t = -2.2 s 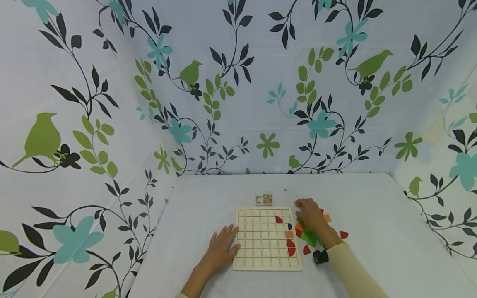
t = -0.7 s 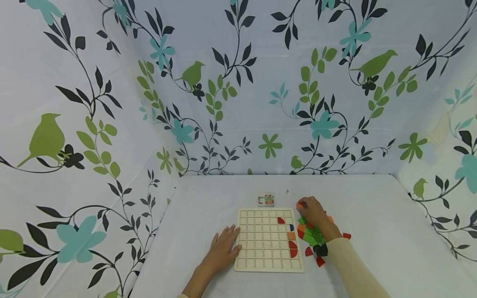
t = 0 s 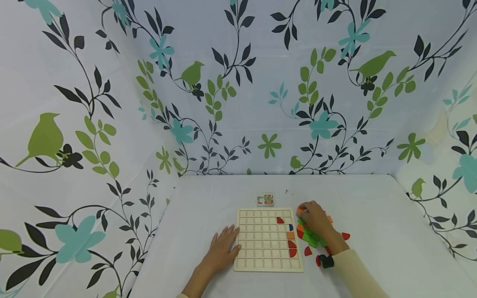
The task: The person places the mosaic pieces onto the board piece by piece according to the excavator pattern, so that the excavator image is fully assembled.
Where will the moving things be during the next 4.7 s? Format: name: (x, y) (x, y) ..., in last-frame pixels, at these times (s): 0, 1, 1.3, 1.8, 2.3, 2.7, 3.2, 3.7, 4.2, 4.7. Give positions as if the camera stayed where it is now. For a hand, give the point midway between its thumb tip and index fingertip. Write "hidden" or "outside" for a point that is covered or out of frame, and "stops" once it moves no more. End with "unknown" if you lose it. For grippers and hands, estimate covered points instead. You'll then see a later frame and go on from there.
orange square tile: (300, 211) (282, 225) stops
right hand: (294, 210) (275, 229) (275, 228) (277, 228) (298, 219) (315, 216) (303, 218) (297, 218) (294, 217) (287, 221)

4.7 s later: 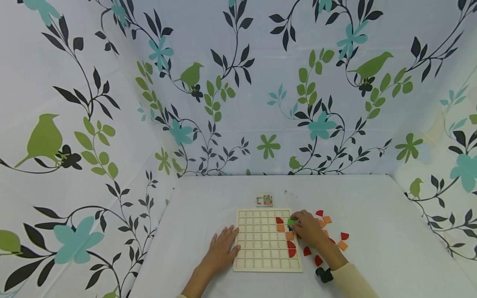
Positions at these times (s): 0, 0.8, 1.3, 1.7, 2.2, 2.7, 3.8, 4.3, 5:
green square tile: (291, 223) (281, 232) stops
green square tile: (315, 228) (315, 228) (315, 228) (315, 228) (315, 228) (315, 228) (314, 223) (314, 221) (287, 238)
right hand: (286, 221) (276, 235) (276, 238) (276, 237) (296, 224) (308, 226) (309, 223) (308, 222) (281, 239)

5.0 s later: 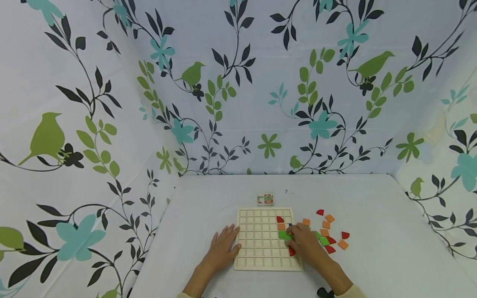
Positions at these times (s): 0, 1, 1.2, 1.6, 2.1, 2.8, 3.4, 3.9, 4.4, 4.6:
orange square tile: (306, 222) (306, 222) (306, 222) (306, 222) (306, 222) (307, 220) (302, 219) (293, 233) (284, 250) (284, 251)
right hand: (281, 238) (277, 245) (277, 244) (281, 237) (302, 221) (302, 219) (296, 218) (286, 231) (278, 251) (278, 252)

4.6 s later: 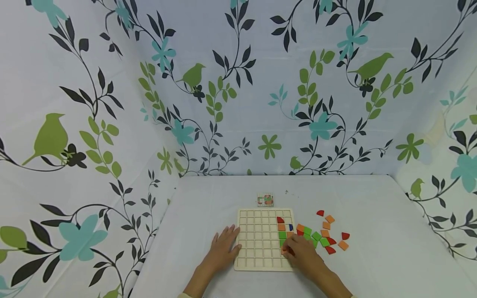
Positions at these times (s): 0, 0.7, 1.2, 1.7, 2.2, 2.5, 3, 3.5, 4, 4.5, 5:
orange square tile: (329, 219) (329, 219) (329, 219) (329, 219) (329, 217) (327, 217) (316, 211) (288, 214) (274, 219) stops
right hand: (278, 253) (279, 254) (302, 228) (324, 220) (326, 217) (323, 216) (311, 211) (282, 213) (268, 219) stops

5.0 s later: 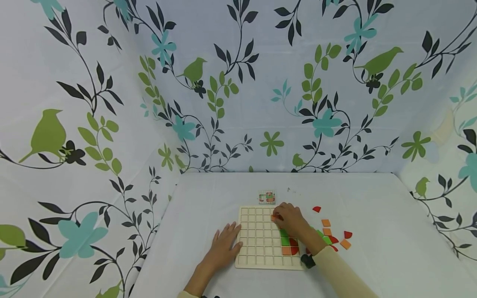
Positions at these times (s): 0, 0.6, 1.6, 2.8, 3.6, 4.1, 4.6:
red quarter-circle tile: (317, 209) (317, 209) (315, 210) (277, 223) stops
right hand: (270, 216) (309, 206) (309, 210) (272, 224) (270, 227) (270, 227) (275, 225)

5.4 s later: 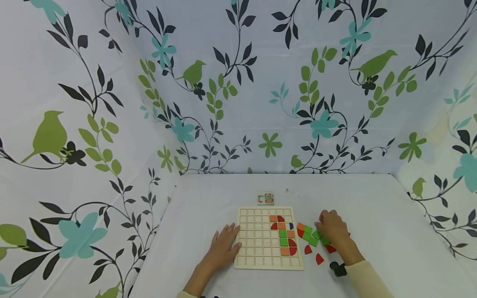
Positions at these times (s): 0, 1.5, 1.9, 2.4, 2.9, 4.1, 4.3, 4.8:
orange square tile: (322, 222) (298, 219) (281, 226) (275, 233) stops
right hand: (315, 222) (293, 218) (276, 225) (270, 235) (270, 235) (304, 228) stops

